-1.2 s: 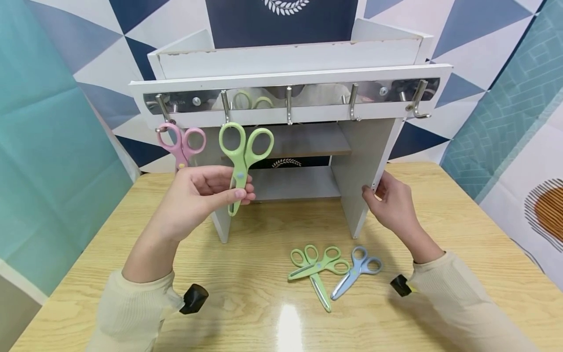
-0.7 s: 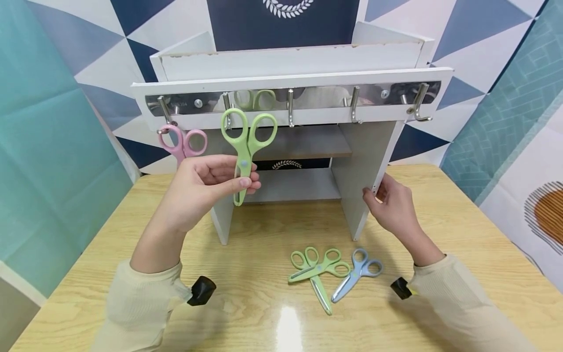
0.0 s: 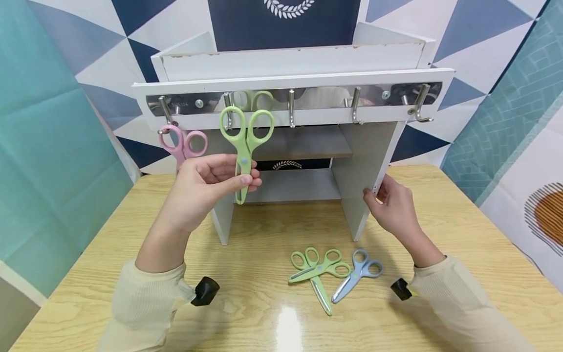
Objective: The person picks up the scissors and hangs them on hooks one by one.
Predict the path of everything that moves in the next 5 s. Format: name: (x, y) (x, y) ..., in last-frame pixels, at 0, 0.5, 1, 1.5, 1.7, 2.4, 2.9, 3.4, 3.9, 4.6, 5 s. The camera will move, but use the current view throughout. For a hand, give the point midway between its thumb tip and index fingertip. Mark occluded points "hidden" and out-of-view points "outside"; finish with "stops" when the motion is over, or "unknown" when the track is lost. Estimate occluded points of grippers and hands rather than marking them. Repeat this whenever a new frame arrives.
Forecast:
left hand: (262, 174) (262, 172) (266, 178) (270, 198) (278, 213) (308, 260) (316, 276) (319, 278) (320, 283) (332, 288) (334, 288)

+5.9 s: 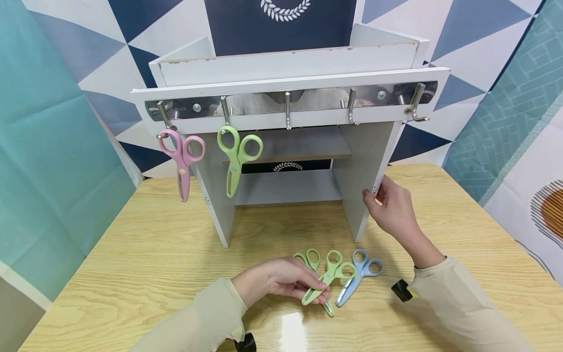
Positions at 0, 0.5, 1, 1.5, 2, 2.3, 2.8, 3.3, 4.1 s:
green scissors: (327, 279) (323, 275) (319, 271) (317, 260) (311, 251) (310, 244) (312, 248) (314, 247) (301, 226)
left hand: (337, 290) (331, 289) (326, 286) (323, 277) (319, 267) (318, 261) (317, 264) (316, 265) (306, 244)

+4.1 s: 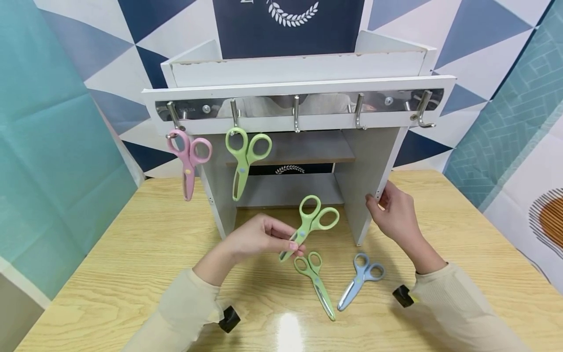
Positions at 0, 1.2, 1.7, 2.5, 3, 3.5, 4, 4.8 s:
green scissors: (305, 229) (296, 202) (291, 181) (292, 170) (294, 165) (299, 158) (300, 155) (296, 162)
left hand: (310, 246) (302, 222) (297, 203) (297, 192) (300, 186) (305, 181) (306, 176) (305, 182)

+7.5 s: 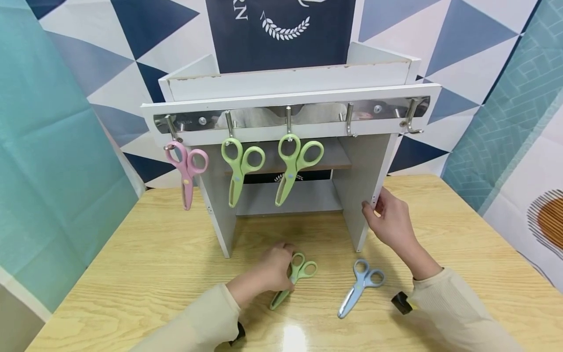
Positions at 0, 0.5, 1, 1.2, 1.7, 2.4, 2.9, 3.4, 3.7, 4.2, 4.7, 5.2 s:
green scissors: (292, 280) (285, 271) (284, 272) (283, 272) (284, 274) (284, 278) (293, 290) (298, 293) (294, 282) (293, 275) (290, 273) (293, 270)
left hand: (305, 268) (290, 273) (284, 280) (281, 280) (279, 281) (284, 291) (298, 305) (304, 307) (304, 298) (300, 291) (297, 289) (300, 284)

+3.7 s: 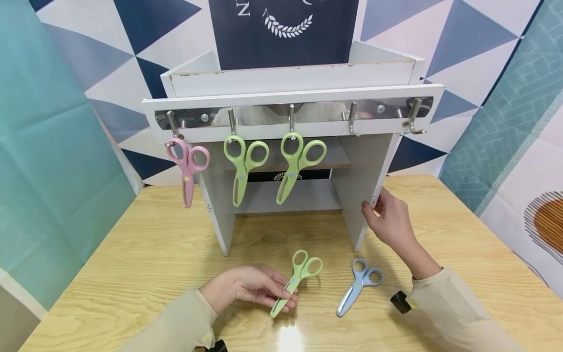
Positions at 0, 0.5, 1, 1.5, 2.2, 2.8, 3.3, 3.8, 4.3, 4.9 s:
green scissors: (295, 281) (293, 274) (291, 272) (294, 269) (305, 262) (322, 246) (325, 225) (330, 203) (338, 180) (343, 169)
left hand: (304, 297) (300, 290) (297, 288) (300, 283) (308, 277) (324, 262) (324, 242) (333, 221) (341, 197) (348, 184)

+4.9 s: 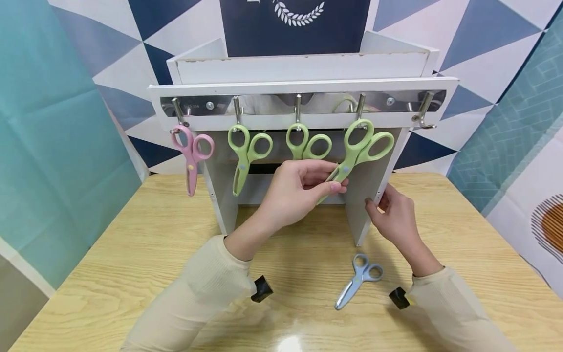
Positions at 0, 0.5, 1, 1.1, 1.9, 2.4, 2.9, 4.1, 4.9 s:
blue scissors: (358, 279) (358, 279) (358, 279) (358, 279) (357, 280) (350, 283) (346, 282) (337, 277) (320, 276)
left hand: (353, 179) (360, 190) (362, 240) (361, 256) (352, 292) (328, 285) (337, 283) (332, 280) (324, 286)

